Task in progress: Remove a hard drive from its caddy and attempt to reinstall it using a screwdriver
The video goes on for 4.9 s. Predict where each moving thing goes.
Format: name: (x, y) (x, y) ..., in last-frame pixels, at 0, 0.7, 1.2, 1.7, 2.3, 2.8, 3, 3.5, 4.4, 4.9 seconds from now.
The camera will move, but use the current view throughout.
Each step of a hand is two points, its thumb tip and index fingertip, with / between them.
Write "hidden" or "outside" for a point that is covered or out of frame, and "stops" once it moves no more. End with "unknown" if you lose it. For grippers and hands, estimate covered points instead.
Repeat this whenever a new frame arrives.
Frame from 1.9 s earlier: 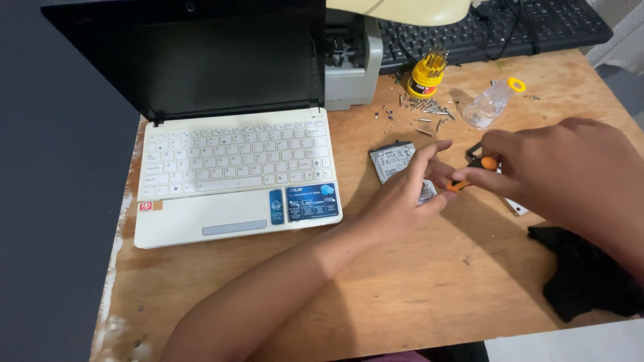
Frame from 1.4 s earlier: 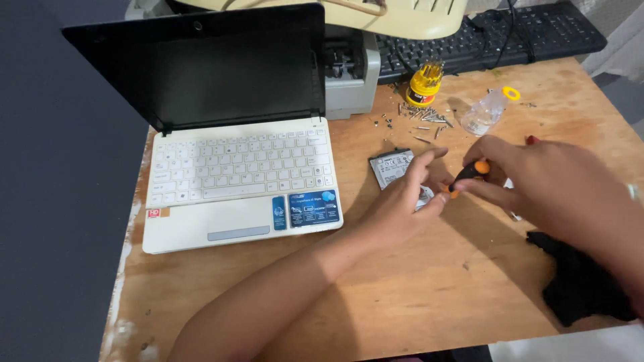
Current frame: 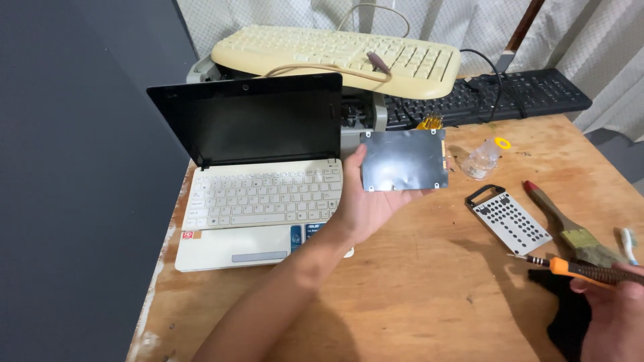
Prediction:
2.5-inch hard drive: (404, 160) (430, 202) (430, 210) (425, 215) (438, 209) (445, 220) (452, 225) (451, 209) (438, 213) (450, 206)
perforated metal drive caddy with black pull strap: (510, 222) (510, 222) (498, 212) (516, 181) (449, 209) (457, 215) (464, 222) (462, 207) (449, 210) (455, 203)
orange and black screwdriver: (582, 270) (555, 282) (522, 215) (546, 196) (461, 217) hidden hidden hidden hidden hidden
left hand: (367, 142)/(416, 136) (425, 194)/(432, 182) (414, 198)/(422, 192) (404, 200)/(420, 192) (443, 249)/(439, 198) (460, 268)/(452, 204) (468, 278)/(458, 212) (460, 252)/(459, 205) (464, 262)/(467, 240) (457, 237)/(442, 182)
right hand: (624, 275)/(616, 265) (552, 283)/(547, 267) (490, 229)/(516, 206) (505, 204)/(525, 173) (453, 223)/(448, 193) (464, 228)/(442, 189) (474, 229)/(447, 195) (482, 210)/(446, 193) (470, 223)/(431, 211) (464, 219)/(446, 193)

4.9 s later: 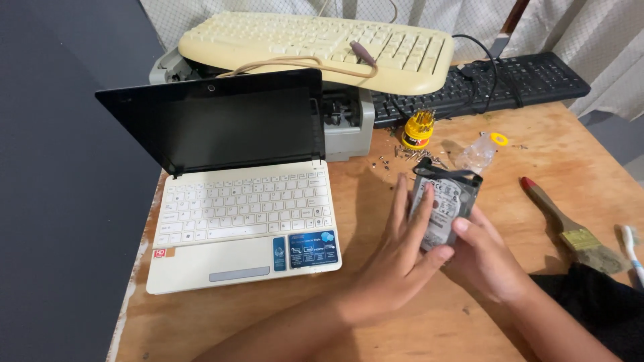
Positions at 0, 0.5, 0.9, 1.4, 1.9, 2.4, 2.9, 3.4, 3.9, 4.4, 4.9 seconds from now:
2.5-inch hard drive: (441, 211) (433, 204) (428, 203) (443, 209) (455, 212) (466, 215) (466, 218) (467, 220) (466, 220) (411, 212) (419, 278)
perforated metal drive caddy with black pull strap: (446, 207) (433, 197) (424, 200) (443, 200) (455, 201) (466, 205) (466, 207) (467, 207) (466, 207) (407, 208) (414, 273)
orange and black screwdriver: hidden (478, 205) (488, 220) (499, 230) (519, 235) (543, 236) (545, 241) (545, 243) (544, 244) (583, 200) (563, 208)
left hand: (448, 249)/(430, 187) (423, 215)/(392, 171) (423, 212)/(398, 183) (422, 210)/(430, 200) (421, 211)/(427, 208) (423, 215)/(434, 213) (425, 219)/(430, 216) (425, 218)/(431, 222) (427, 219)/(430, 218) (386, 196)/(390, 181) (411, 254)/(416, 226)
right hand: (455, 223)/(436, 194) (453, 222)/(464, 185) (455, 221)/(469, 205) (474, 212)/(480, 208) (482, 209)/(498, 212) (493, 208)/(523, 212) (492, 209)/(523, 217) (496, 208)/(523, 218) (494, 209)/(521, 217) (604, 182)/(575, 184) (570, 187)/(552, 189)

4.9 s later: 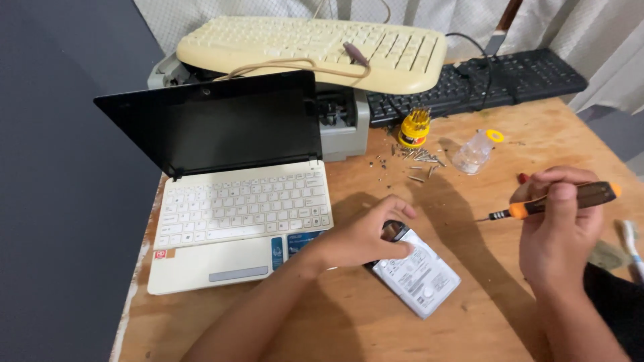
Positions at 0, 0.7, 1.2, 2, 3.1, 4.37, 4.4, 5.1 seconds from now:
orange and black screwdriver: (558, 201) (555, 196) (514, 195) (535, 179) (580, 171) (569, 174) stops
left hand: (408, 250)/(413, 221) (402, 251)/(395, 234) (421, 215)/(420, 191) (413, 163)/(410, 162) (393, 149)/(403, 150) (400, 156)/(414, 154) (403, 157)/(416, 155) (393, 162)/(415, 160)
right hand: (564, 180)/(548, 182) (574, 174)/(559, 179) (506, 187)/(510, 182) (520, 175)/(538, 169) (570, 161)/(593, 161) (560, 166)/(578, 162) stops

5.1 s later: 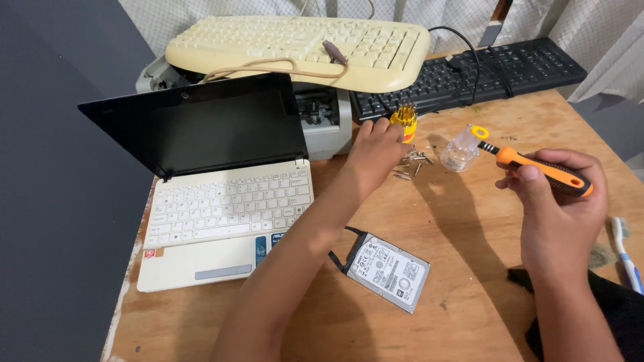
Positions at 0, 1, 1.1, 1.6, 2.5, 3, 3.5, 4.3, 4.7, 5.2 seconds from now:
orange and black screwdriver: (539, 170) (538, 172) (538, 171) (537, 171) (527, 174) stops
left hand: (379, 158)/(400, 156) (375, 160)/(396, 162) (371, 159)/(397, 158) (392, 171)/(395, 170) (398, 164)/(401, 161) (407, 146)/(405, 151) (388, 139)/(392, 136) (373, 163)/(387, 147) (375, 170)/(402, 146) (382, 170)/(404, 150)
right hand: (529, 162)/(545, 159) (525, 162)/(546, 160) (525, 162)/(545, 161) (525, 162)/(543, 160) (514, 166)/(531, 161) stops

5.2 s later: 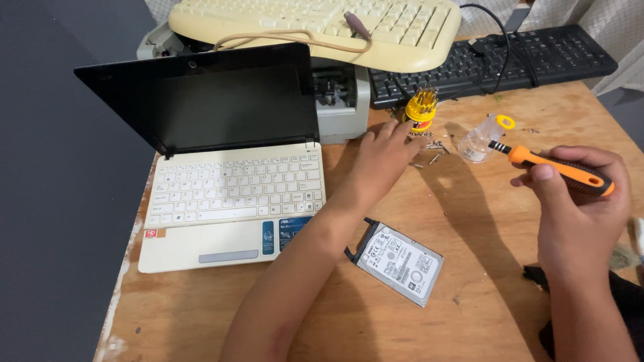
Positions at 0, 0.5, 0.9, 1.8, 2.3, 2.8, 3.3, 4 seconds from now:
orange and black screwdriver: (556, 170) (555, 170) (559, 167) (595, 163) (596, 163) (578, 165) (564, 162) (566, 164)
left hand: (395, 158)/(421, 139) (404, 161)/(418, 153) (435, 135)/(442, 144) (463, 128)/(462, 124) (416, 112)/(422, 111) (384, 146)/(401, 139) (408, 151)/(416, 138) (404, 141)/(407, 137)
right hand: (543, 161)/(563, 156) (541, 160)/(561, 156) (546, 158)/(565, 154) (582, 150)/(605, 151) (583, 151)/(603, 151) (569, 155)/(589, 155) (555, 154)/(574, 153) (555, 156)/(575, 154)

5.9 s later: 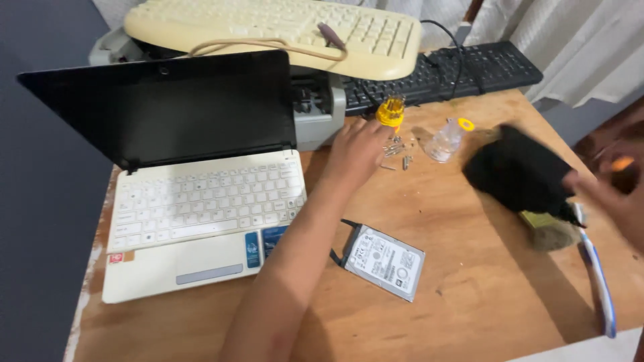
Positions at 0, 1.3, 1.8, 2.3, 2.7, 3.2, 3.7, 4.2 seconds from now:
orange and black screwdriver: (622, 171) (558, 162) (571, 173) (585, 184) (494, 229) (470, 252) stops
black cloth: (521, 173) (516, 171) (533, 190) (550, 208) (546, 215) stops
left hand: (374, 145)/(390, 131) (362, 150)/(393, 132) (379, 145)/(398, 120) (374, 139)/(386, 105) (364, 134)/(386, 106) (356, 151)/(387, 119) (357, 150)/(379, 134) (382, 143)/(388, 142)
right hand: (572, 173)/(603, 167) (523, 169)/(544, 157) unknown

